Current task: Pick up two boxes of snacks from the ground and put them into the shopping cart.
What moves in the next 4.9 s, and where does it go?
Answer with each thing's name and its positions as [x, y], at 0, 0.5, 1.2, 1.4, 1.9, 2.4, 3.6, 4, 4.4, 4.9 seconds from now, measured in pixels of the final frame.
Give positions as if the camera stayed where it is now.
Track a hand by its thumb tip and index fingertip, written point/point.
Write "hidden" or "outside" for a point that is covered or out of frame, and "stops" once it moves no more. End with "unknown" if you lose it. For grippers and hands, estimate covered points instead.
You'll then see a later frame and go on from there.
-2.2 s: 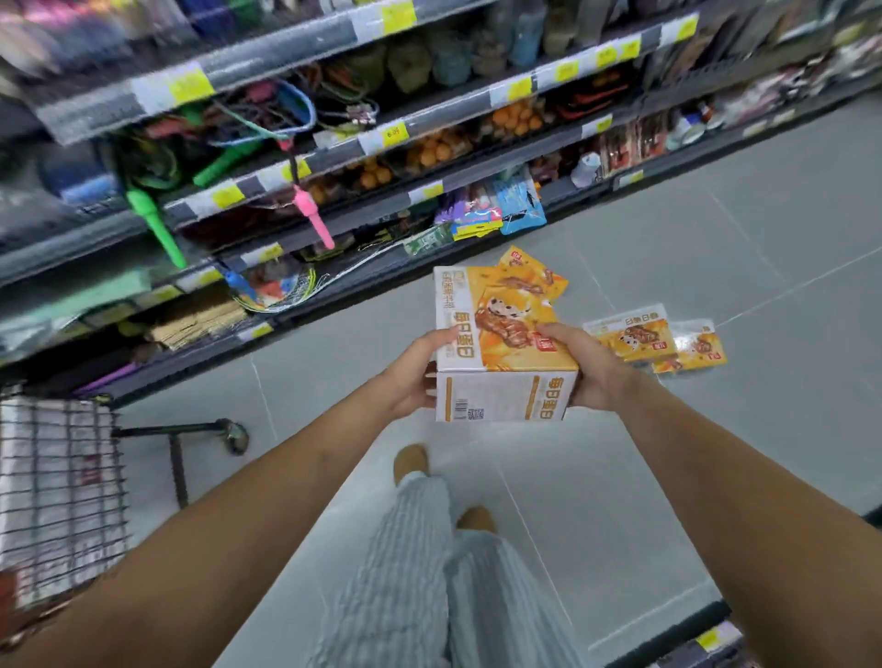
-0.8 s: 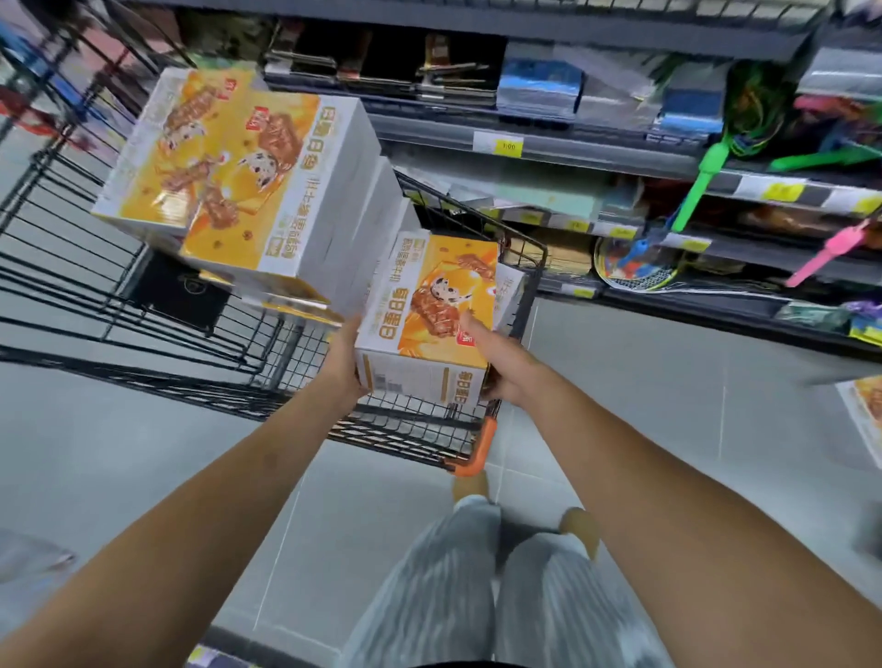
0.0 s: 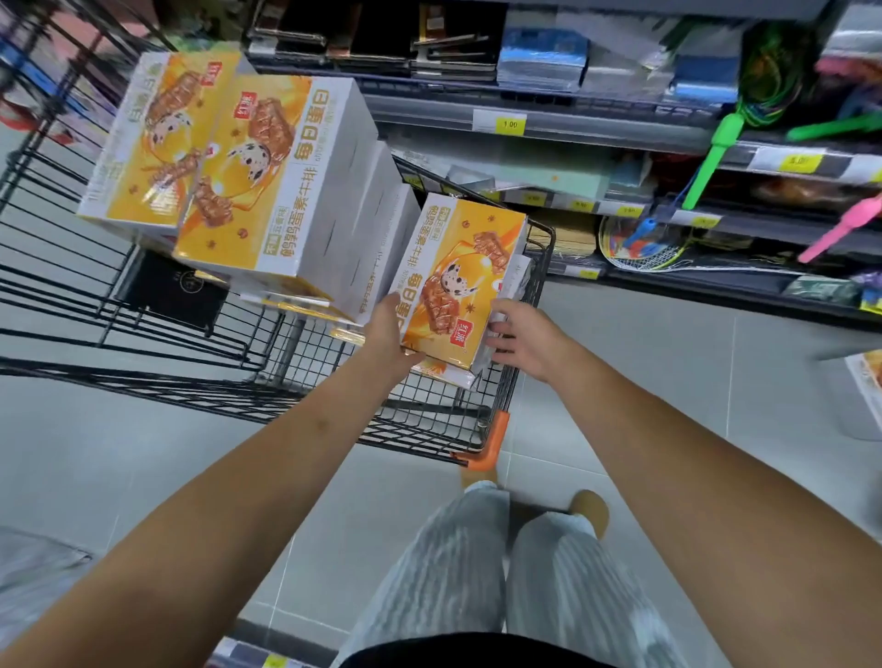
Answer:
yellow and white snack box: [462, 282] [481, 347] stops
yellow and white snack box: [859, 394] [859, 394] [859, 394] [859, 394] [859, 394] [859, 394] [879, 397] outside outside outside
left hand: [406, 294]/[412, 305] [588, 298]/[589, 319] outside outside outside outside outside/[855, 361] outside outside outside
right hand: [486, 305]/[481, 309] [662, 305]/[638, 310] outside outside outside outside outside outside outside outside

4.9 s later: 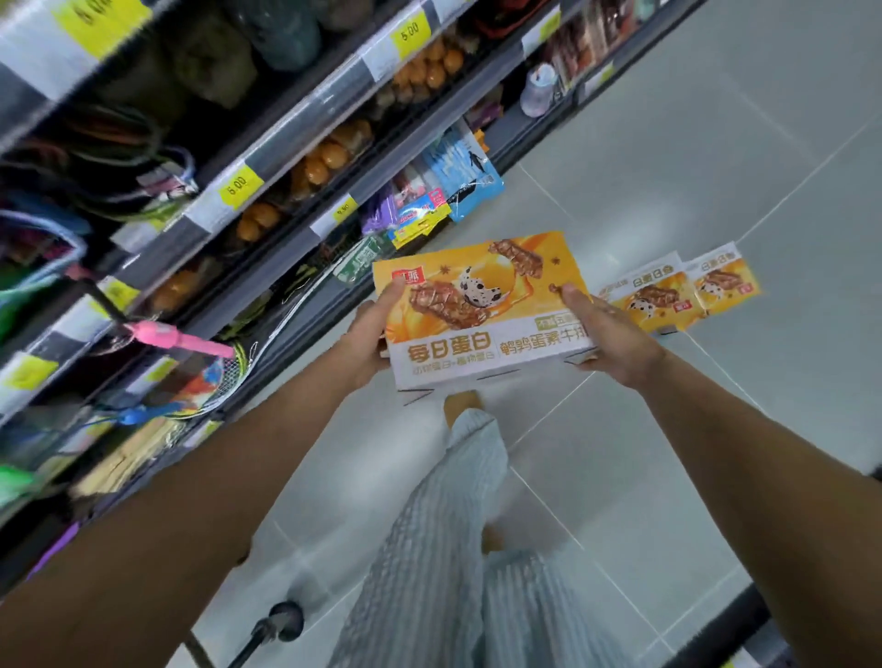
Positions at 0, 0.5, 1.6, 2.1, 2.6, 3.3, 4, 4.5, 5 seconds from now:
yellow and white snack box: [482, 311] [390, 411] outside outside outside outside stops
left hand: [413, 276]/[416, 307] [250, 530]/[284, 516] outside outside outside outside [694, 479]/[665, 455] [856, 268]/[814, 278] [877, 231]/[829, 242]
right hand: [560, 284]/[550, 308] [440, 490]/[471, 465] outside outside outside outside [707, 503]/[676, 488] [835, 349]/[783, 351] outside

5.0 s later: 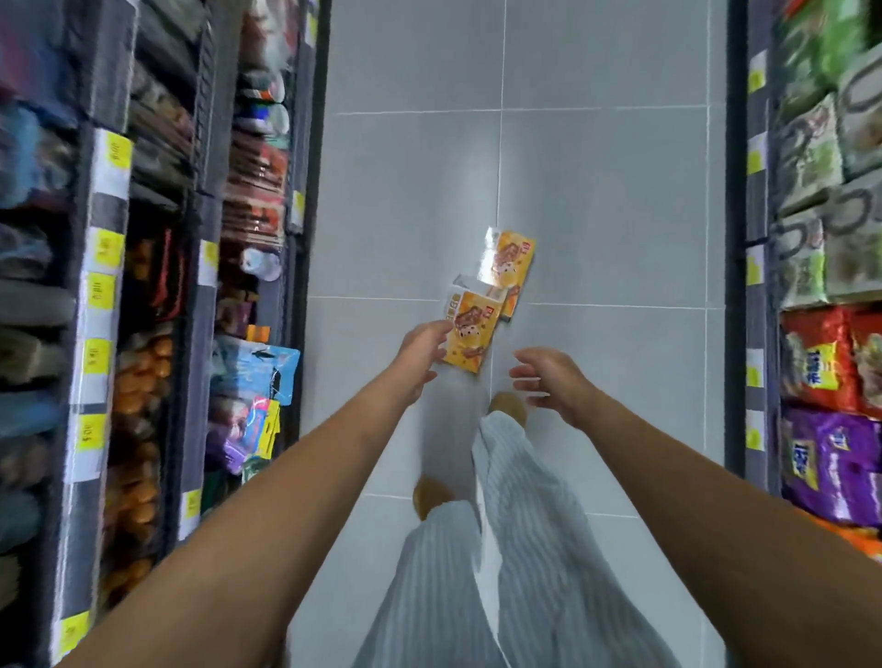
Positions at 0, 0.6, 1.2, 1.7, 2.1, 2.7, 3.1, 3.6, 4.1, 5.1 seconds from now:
yellow and white snack box: [469, 326] [469, 326] [467, 319] [464, 342] [456, 358] [435, 390] [395, 515] outside outside outside
left hand: [453, 321]/[451, 325] [461, 278]/[453, 285] [458, 271]/[449, 277] [448, 297]/[437, 319] [431, 342]/[441, 347] [409, 396]/[422, 400] [378, 545]/[376, 525] outside outside outside
right hand: [513, 354]/[513, 361] [500, 298]/[500, 300] [488, 300]/[490, 299] [491, 324]/[478, 337] [477, 342]/[472, 349] [458, 370]/[450, 383] [400, 498]/[414, 502] outside outside outside

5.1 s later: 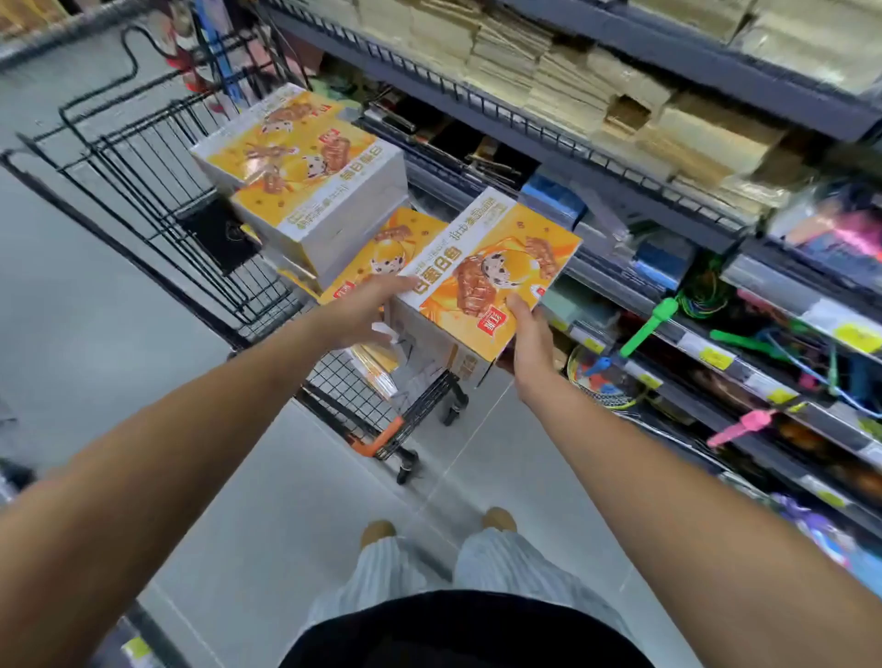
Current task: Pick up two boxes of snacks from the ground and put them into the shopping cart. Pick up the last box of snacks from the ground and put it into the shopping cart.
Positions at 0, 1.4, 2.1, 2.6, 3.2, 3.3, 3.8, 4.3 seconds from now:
yellow and white snack box: [485, 282] [422, 252] [394, 225] stops
left hand: [422, 280]/[413, 284] [342, 258]/[338, 283] [627, 566]/[608, 539] outside outside outside outside outside
right hand: [499, 286]/[514, 300] [406, 267]/[420, 273] [720, 612]/[683, 583] outside outside outside outside outside

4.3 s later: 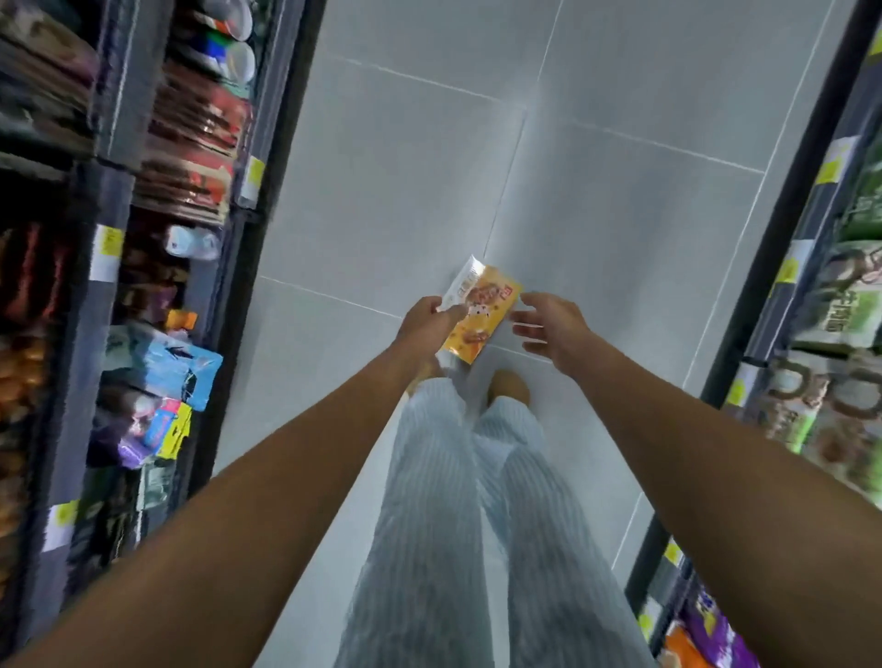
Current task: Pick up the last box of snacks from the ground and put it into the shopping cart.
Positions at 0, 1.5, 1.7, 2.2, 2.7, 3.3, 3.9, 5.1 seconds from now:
yellow and white snack box: [475, 310] [461, 302] [441, 324] [196, 598] outside outside outside outside
left hand: [467, 303]/[449, 298] [437, 314]/[425, 308] [414, 344]/[397, 331] [169, 648]/[174, 593] outside outside outside outside
right hand: [516, 298]/[518, 304] [477, 303]/[475, 310] [466, 314]/[466, 327] [191, 580]/[247, 541] outside outside outside outside

